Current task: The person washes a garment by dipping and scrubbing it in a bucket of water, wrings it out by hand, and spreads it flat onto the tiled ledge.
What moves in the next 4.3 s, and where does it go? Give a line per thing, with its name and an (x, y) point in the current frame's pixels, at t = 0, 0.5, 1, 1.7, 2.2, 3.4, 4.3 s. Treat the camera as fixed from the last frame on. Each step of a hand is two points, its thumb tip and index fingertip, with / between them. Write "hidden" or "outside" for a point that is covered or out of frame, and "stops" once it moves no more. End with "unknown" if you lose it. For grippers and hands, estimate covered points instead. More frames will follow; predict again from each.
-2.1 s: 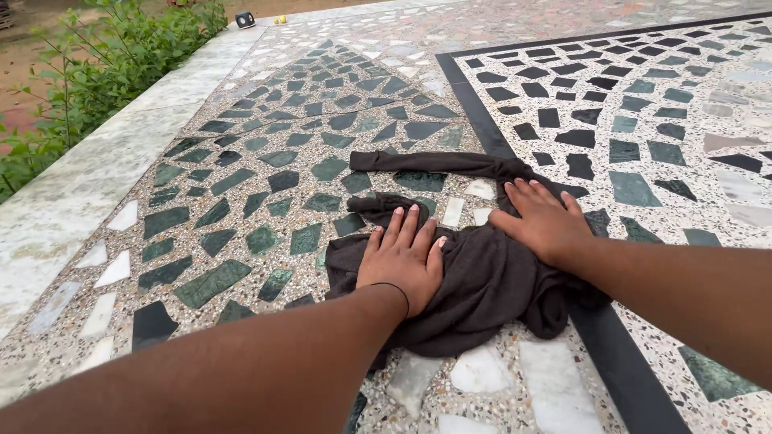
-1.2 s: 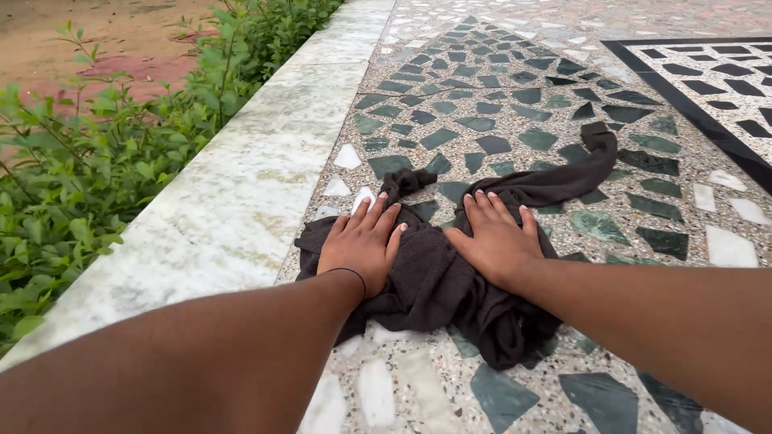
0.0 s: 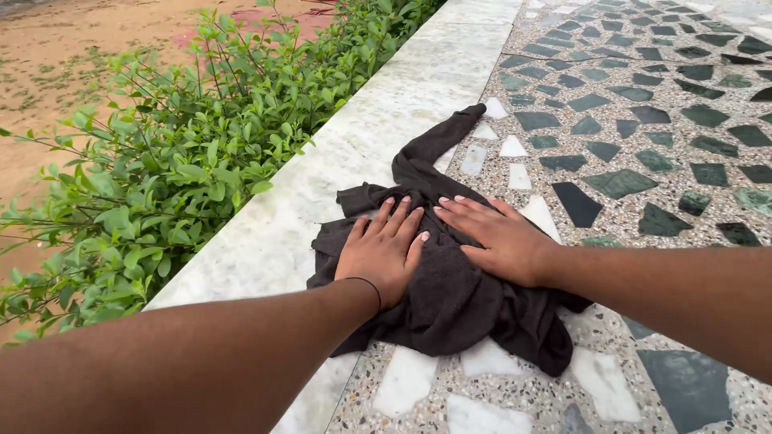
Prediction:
dark brown long-sleeved garment: (444, 275) (544, 239) (495, 267) (747, 371) outside outside outside
left hand: (421, 240)/(416, 208) (534, 192)/(532, 167) (495, 214)/(500, 188) (738, 317)/(710, 267) outside outside outside
right hand: (463, 255)/(440, 214) (580, 219)/(587, 185) (526, 262)/(549, 227) outside outside outside outside

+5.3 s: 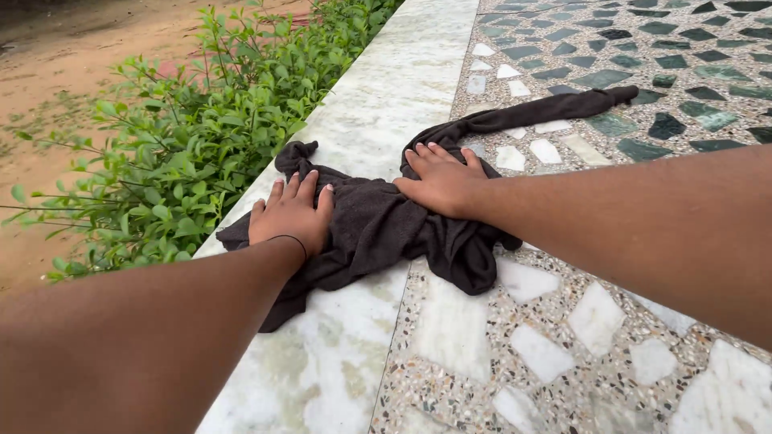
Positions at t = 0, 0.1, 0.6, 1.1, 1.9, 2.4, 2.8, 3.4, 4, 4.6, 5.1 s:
dark brown long-sleeved garment: (376, 219) (340, 246) (404, 360) (614, 266) (581, 302) (659, 369) (610, 304) (667, 361) (600, 299) (615, 279) (621, 323)
left hand: (328, 193)/(312, 170) (293, 217)/(276, 193) (365, 305)/(346, 259) (580, 220)/(549, 182) (552, 241)/(544, 203) (646, 326)/(613, 287) (543, 169)/(528, 181) (740, 222)/(667, 231) (661, 98)/(608, 116) (556, 113)/(518, 132) (671, 182)/(604, 207)
right hand: (399, 182)/(412, 150) (362, 208)/(373, 171) (436, 327)/(404, 269) (629, 210)/(609, 165) (641, 288)/(657, 247) (705, 226)/(676, 266) outside outside/(749, 244) (726, 346)/(700, 265) outside/(770, 222) (761, 247)/(673, 259)

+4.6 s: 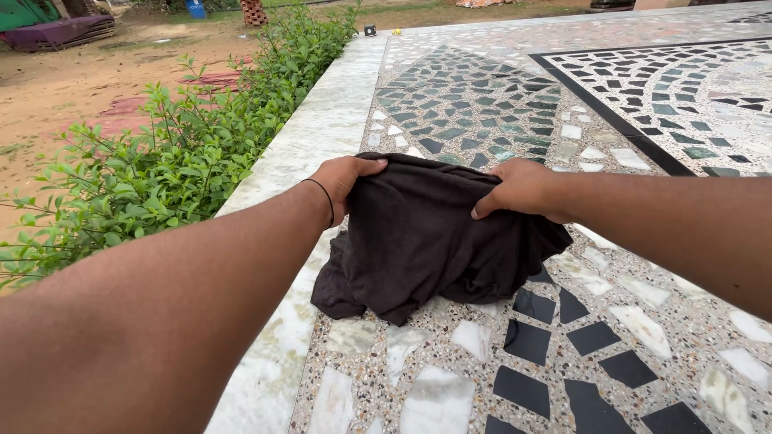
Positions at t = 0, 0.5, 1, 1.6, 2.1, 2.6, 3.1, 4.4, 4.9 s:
dark brown long-sleeved garment: (425, 231) (423, 246) (406, 225) (418, 264) (420, 289) (393, 264) (339, 257) (677, 325) (770, 384)
left hand: (385, 161)/(379, 170) (421, 184)/(416, 200) (352, 159)/(351, 175) (344, 154)/(335, 170) (410, 244)/(394, 223) (375, 215)/(369, 197) (323, 219)/(319, 199) (666, 287)/(624, 252) (769, 355)/(718, 304)
right hand: (469, 223)/(479, 200) (447, 203)/(444, 218) (457, 185)/(454, 195) (473, 178)/(485, 187) (426, 256)/(441, 235) (387, 227)/(411, 203) (328, 238)/(347, 211) (685, 293)/(684, 251) (764, 350)/(757, 293)

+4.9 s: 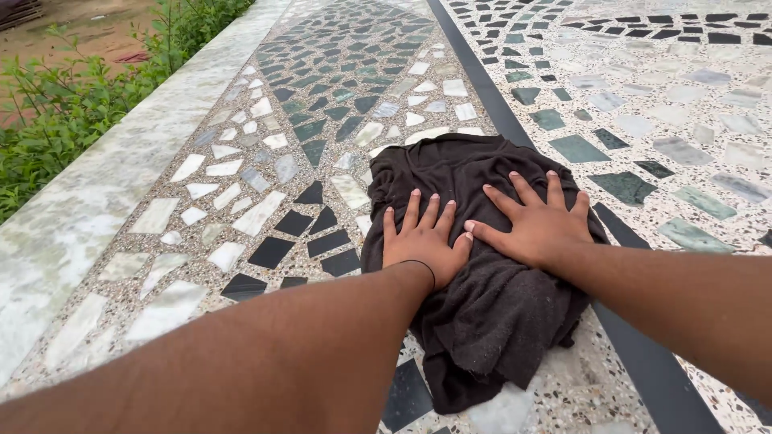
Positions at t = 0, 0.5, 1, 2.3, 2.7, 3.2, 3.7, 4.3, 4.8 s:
dark brown long-sleeved garment: (480, 263) (412, 296) (185, 283) (130, 315) outside outside (145, 352) (142, 351) outside
left hand: (466, 237)/(450, 200) (379, 262)/(381, 226) (139, 256)/(147, 226) (86, 277)/(97, 246) outside outside (127, 307)/(129, 265) (140, 324)/(160, 271) (73, 406)/(89, 335)
right hand: (469, 233)/(488, 187) (393, 263)/(421, 215) (159, 264)/(197, 218) (101, 293)/(145, 233) outside outside (122, 331)/(157, 270) (118, 358)/(170, 303) outside/(90, 376)

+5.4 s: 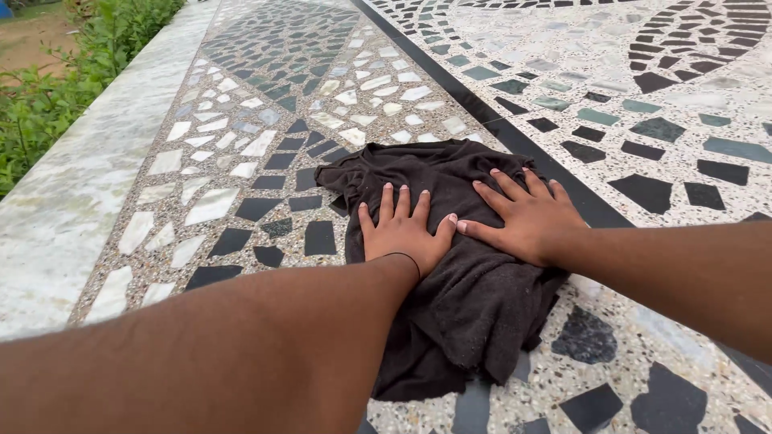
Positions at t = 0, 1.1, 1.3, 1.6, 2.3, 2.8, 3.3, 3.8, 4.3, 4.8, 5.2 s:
dark brown long-sleeved garment: (458, 256) (421, 274) (376, 313) (410, 387) (297, 365) outside outside outside outside outside outside
left hand: (450, 219)/(423, 191) (401, 236)/(372, 210) (348, 290)/(308, 265) (380, 382)/(334, 339) (239, 339)/(230, 297) outside outside outside outside outside outside
right hand: (462, 231)/(478, 182) (416, 245)/(423, 197) (368, 293)/(361, 234) (397, 378)/(360, 306) (264, 334)/(289, 263) outside outside outside outside/(221, 409) outside outside

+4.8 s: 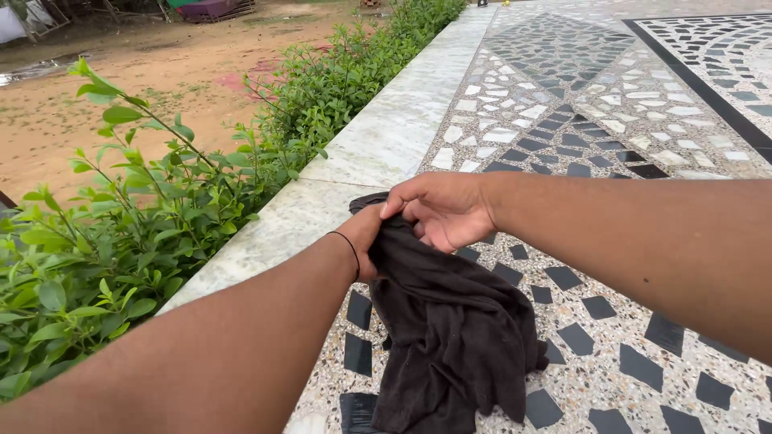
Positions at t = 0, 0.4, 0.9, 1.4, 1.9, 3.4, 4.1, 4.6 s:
dark brown long-sleeved garment: (449, 313) (359, 311) (360, 289) (347, 254) (326, 293) outside outside outside
left hand: (404, 207)/(423, 214) (259, 258)/(226, 243) (343, 239)/(327, 216) (332, 207)/(320, 189) (329, 247)/(325, 220) outside (547, 409)/(512, 352) outside
right hand: (394, 213)/(387, 228) (373, 287)/(374, 287) (340, 257)/(354, 224) (330, 235)/(349, 203) (320, 283)/(337, 245) outside outside/(578, 371) outside

